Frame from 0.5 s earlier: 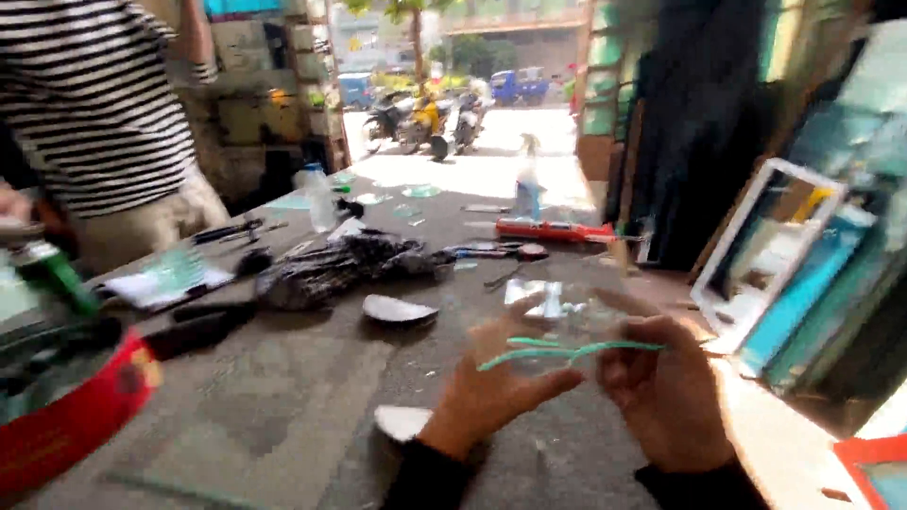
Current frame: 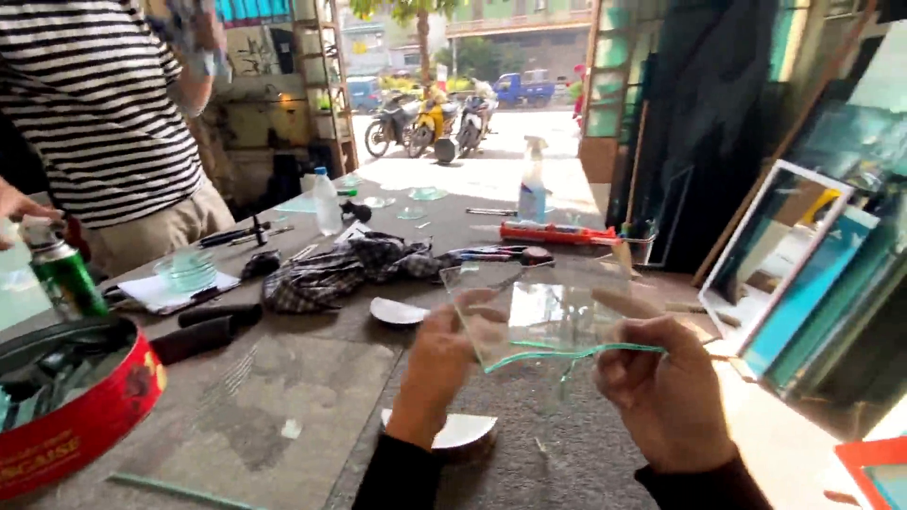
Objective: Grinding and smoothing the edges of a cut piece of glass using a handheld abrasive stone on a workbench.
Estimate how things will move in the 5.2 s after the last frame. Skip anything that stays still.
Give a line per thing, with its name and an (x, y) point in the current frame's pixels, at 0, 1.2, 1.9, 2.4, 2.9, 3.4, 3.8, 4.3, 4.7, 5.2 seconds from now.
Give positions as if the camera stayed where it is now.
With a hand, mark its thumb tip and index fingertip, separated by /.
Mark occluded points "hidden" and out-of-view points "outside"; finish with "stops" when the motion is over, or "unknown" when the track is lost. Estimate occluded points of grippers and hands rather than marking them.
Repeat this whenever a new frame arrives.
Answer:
wavy-edged clear glass piece: (550, 309) (528, 311) (529, 302) (522, 302) (549, 302) stops
narrow curved glass strip: (553, 411) (541, 369) (542, 372) (533, 366) (548, 370) (549, 367) (545, 363) (541, 366) (547, 367) (556, 371)
left hand: (486, 325)/(501, 297) (470, 313)/(481, 290) (468, 312)/(476, 286) (460, 311)/(472, 285) (479, 313)/(487, 281) (475, 309)/(487, 280) (468, 308)/(480, 321) (469, 310)/(470, 315) (469, 306)/(477, 320) (475, 306)/(496, 329)
right hand: (630, 326)/(597, 294) (526, 386)/(539, 403) (531, 386)/(530, 393) (519, 389)/(520, 395) (523, 382)/(522, 397) (522, 384)/(515, 379) (524, 382)/(515, 375) (520, 382)/(514, 377) (525, 385)/(515, 377) (518, 388)/(520, 374)

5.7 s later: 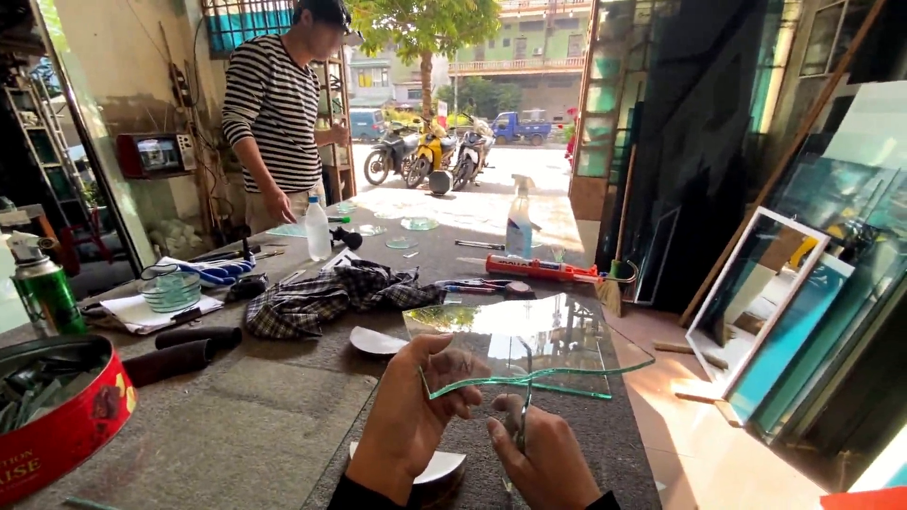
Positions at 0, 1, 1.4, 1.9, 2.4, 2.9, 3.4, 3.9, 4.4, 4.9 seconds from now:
wavy-edged clear glass piece: (524, 341) (527, 340) (525, 340) (526, 341) (524, 343) (524, 343) (522, 344) (512, 359) (524, 371) (531, 336)
narrow curved glass strip: (526, 407) (524, 400) (524, 401) (525, 403) (525, 403) (524, 406) (522, 404) (525, 421) (528, 450) (533, 443)
left hand: (447, 338)/(463, 357) (447, 342)/(459, 350) (446, 343)/(457, 349) (446, 341)/(453, 350) (445, 340)/(455, 347) (444, 340)/(448, 346) (442, 338)/(452, 345) (433, 370)/(460, 335) (453, 373)/(480, 358) (470, 334)/(491, 338)
right hand: (490, 423)/(493, 409) (485, 422)/(492, 410) (487, 420)/(493, 409) (486, 420)/(493, 408) (488, 420)/(496, 414) (487, 422)/(495, 408) (486, 423)/(495, 410) (483, 437)/(494, 421) (498, 458)/(494, 451) (508, 438)/(506, 441)

